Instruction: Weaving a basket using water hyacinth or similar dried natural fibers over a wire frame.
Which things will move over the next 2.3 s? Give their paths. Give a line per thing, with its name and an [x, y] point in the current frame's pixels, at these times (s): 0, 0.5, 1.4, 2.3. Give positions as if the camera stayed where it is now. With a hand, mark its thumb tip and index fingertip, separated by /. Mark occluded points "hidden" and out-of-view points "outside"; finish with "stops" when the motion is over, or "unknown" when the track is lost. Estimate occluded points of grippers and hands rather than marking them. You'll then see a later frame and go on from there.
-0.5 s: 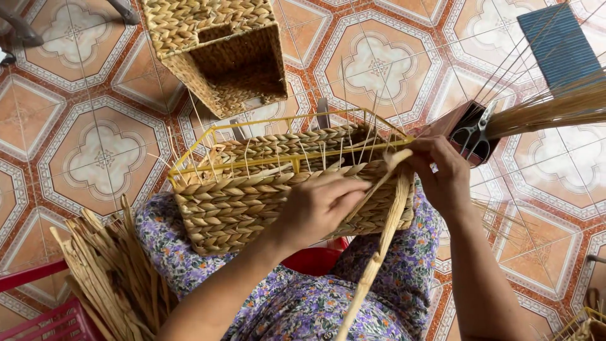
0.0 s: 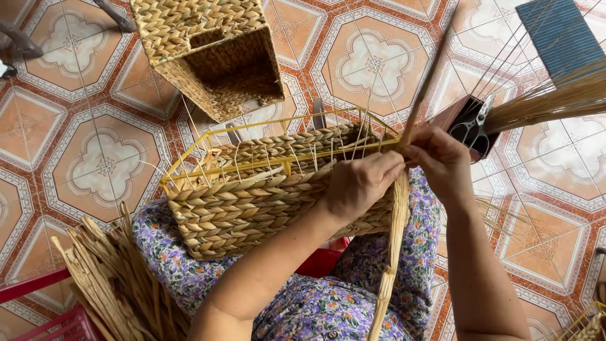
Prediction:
thick pale water hyacinth strand: [393, 254] [389, 251] [290, 212] [290, 210]
thin tan water hyacinth strand: [423, 93] [371, 162] [352, 162] [352, 216]
left hand: [403, 164]/[398, 164] [360, 165]/[352, 171] [318, 131]/[347, 146] [371, 145]/[371, 145]
right hand: [409, 147]/[407, 142] [398, 146]/[400, 143] [380, 156]/[382, 145] [386, 150]/[389, 138]

